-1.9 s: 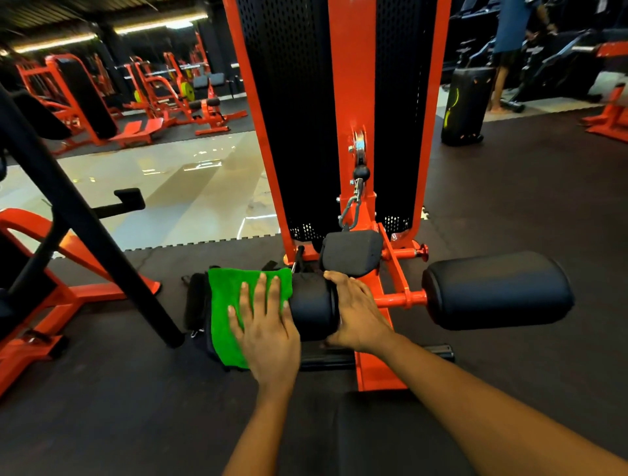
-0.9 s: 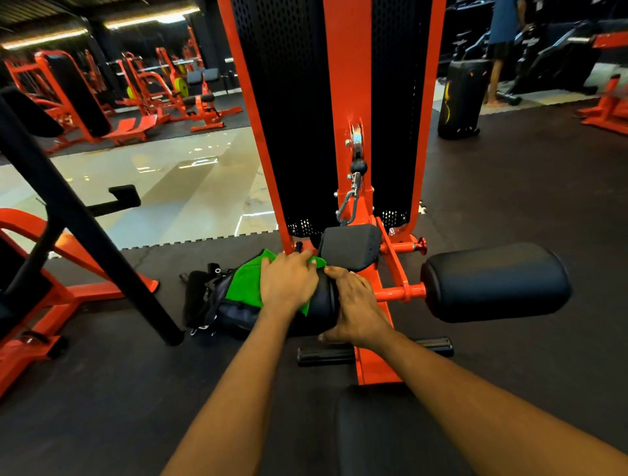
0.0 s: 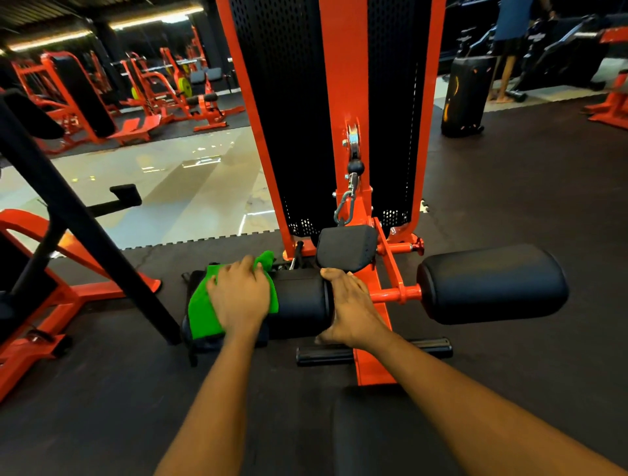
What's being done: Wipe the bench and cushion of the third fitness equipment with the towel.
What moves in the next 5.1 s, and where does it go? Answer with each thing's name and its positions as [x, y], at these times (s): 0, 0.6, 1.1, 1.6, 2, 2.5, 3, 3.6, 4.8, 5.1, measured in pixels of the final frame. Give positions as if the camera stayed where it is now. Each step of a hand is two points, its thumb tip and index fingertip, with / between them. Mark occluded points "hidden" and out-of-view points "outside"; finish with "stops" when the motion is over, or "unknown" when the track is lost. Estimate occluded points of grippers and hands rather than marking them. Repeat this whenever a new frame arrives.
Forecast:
green microfiber towel: [228, 299] [236, 301] [225, 297] [268, 281] [310, 293] [315, 294] [302, 294] [307, 284] stops
left hand: [254, 270]/[251, 267] [225, 270]/[227, 267] [266, 271]/[265, 270] [254, 244]/[265, 243] [209, 266]/[218, 267] [229, 277]/[242, 277] [225, 280]/[240, 277] [222, 275]/[240, 272] [221, 284]/[239, 280] [220, 274]/[241, 274]
right hand: [314, 340]/[323, 272] [312, 341]/[314, 270] [310, 335]/[314, 273] [307, 279]/[306, 262] [294, 254]/[308, 229] [269, 268]/[283, 265] [264, 304]/[272, 279] [278, 261]/[288, 264] [278, 264]/[286, 265] [276, 275]/[282, 267]

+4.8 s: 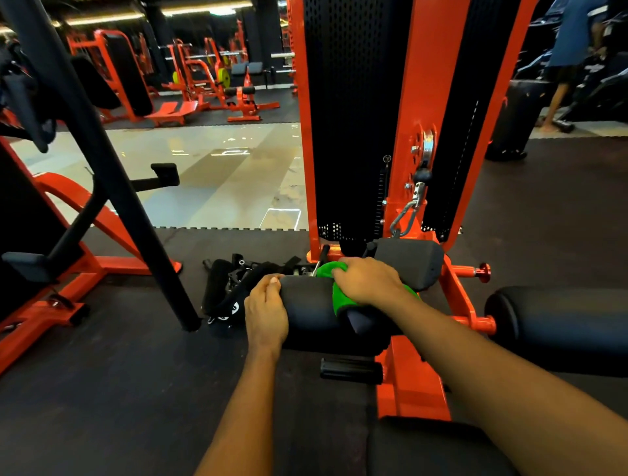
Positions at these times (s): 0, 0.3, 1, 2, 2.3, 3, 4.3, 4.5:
green microfiber towel: [357, 296] [368, 301] [340, 284] [370, 311] [333, 286] [332, 283] [335, 291] [338, 285]
right hand: [335, 269]/[339, 270] [337, 281]/[340, 273] [302, 261]/[309, 263] [332, 306]/[335, 282] [301, 261]/[306, 263] [306, 260]/[319, 266] [309, 264]/[319, 264] [319, 260]/[329, 266]

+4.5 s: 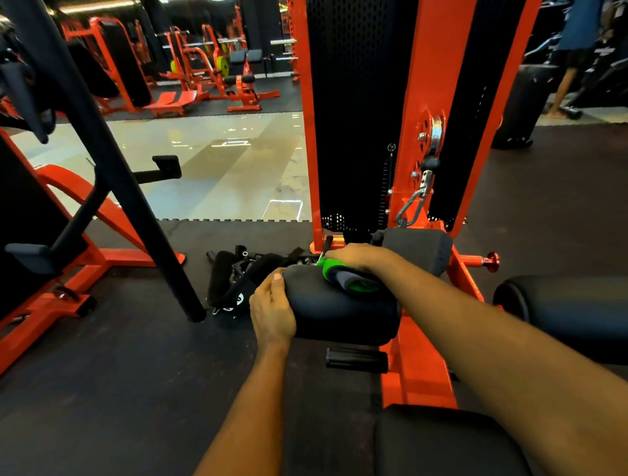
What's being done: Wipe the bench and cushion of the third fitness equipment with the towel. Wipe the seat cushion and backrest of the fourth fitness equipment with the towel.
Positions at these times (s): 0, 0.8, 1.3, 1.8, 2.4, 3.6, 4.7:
green microfiber towel: [345, 276] [355, 282] [405, 315] [446, 354] [615, 431] outside hidden
left hand: [275, 274]/[291, 267] [278, 271]/[287, 269] [316, 281]/[319, 238] [427, 317]/[409, 305] outside unknown
right hand: [326, 251]/[336, 257] [322, 256]/[328, 254] [394, 280]/[391, 269] [499, 302]/[489, 277] outside unknown

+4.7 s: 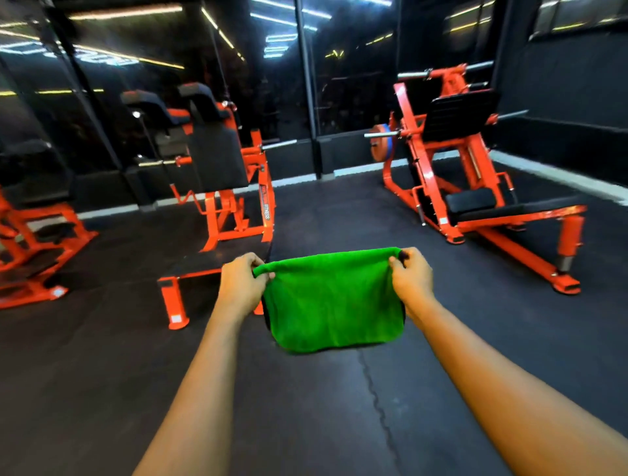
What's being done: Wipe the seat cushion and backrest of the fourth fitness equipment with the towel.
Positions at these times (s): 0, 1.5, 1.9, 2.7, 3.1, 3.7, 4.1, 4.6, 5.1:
green microfiber towel: [332, 299] [522, 266] [560, 239] [618, 179] outside outside [620, 149] [590, 157] [571, 178]
left hand: [270, 273]/[264, 270] [508, 217]/[523, 204] [545, 212]/[539, 209] [598, 153]/[597, 150] [613, 142]/[611, 141] [601, 142]/[600, 143] [596, 148]/[596, 148] [576, 164]/[576, 165] [581, 182]/[580, 182]
right hand: [392, 258]/[393, 256] [538, 242]/[536, 230] [583, 219]/[578, 209] [626, 164]/outside outside outside [615, 144]/[613, 143] [583, 154]/[580, 153] [577, 178]/[573, 180]

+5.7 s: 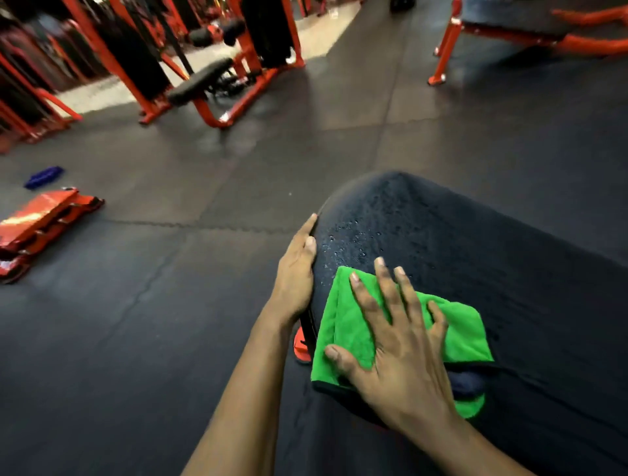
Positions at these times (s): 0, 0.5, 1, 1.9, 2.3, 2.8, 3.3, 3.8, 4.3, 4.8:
green microfiber towel: [392, 334] [399, 364] [375, 240] [400, 195] [405, 189] [417, 195] [463, 203] [420, 371] [400, 307] [402, 192]
left hand: [311, 237]/[315, 218] [303, 245]/[315, 237] [254, 294]/[282, 262] [315, 211]/[321, 223] [311, 211]/[320, 223] [318, 211]/[325, 228] [314, 211]/[327, 228] [307, 225]/[315, 229] [309, 240]/[319, 234] [303, 233]/[313, 249]
right hand: [326, 352]/[350, 279] [330, 391]/[335, 305] [313, 237]/[308, 211] [345, 184]/[342, 178] [362, 184]/[361, 168] [383, 198]/[379, 175] [425, 190]/[427, 182] [420, 380]/[388, 339] [375, 286]/[372, 256] [389, 179]/[382, 165]

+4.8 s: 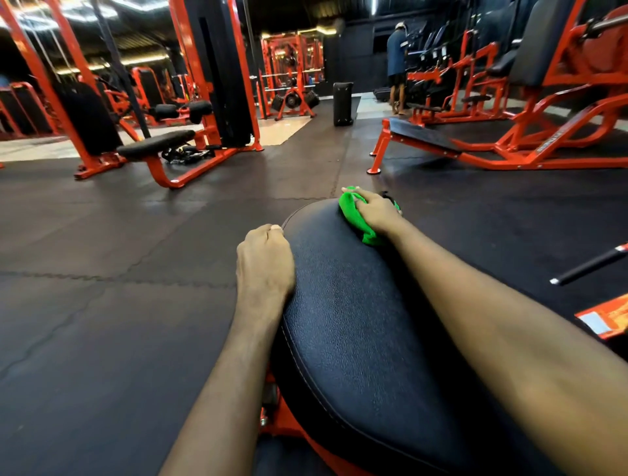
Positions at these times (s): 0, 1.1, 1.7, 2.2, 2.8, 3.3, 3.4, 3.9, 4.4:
green microfiber towel: [363, 216] [318, 249] [328, 240] [370, 221] [399, 279] [329, 236] [324, 246] [389, 401] [570, 399]
left hand: [270, 232]/[280, 251] [221, 261]/[248, 261] [268, 226]/[266, 239] [272, 227]/[272, 239] [268, 227]/[269, 237] [244, 226]/[249, 235] [237, 233]/[252, 241] [251, 265]/[287, 246] [476, 336]/[520, 279]
right hand: [352, 201]/[345, 192] [297, 230]/[284, 223] [314, 225]/[302, 206] [367, 200]/[358, 196] [388, 244]/[379, 229] [314, 218]/[300, 208] [305, 232]/[287, 221] [378, 401]/[336, 378] [563, 319]/[568, 324]

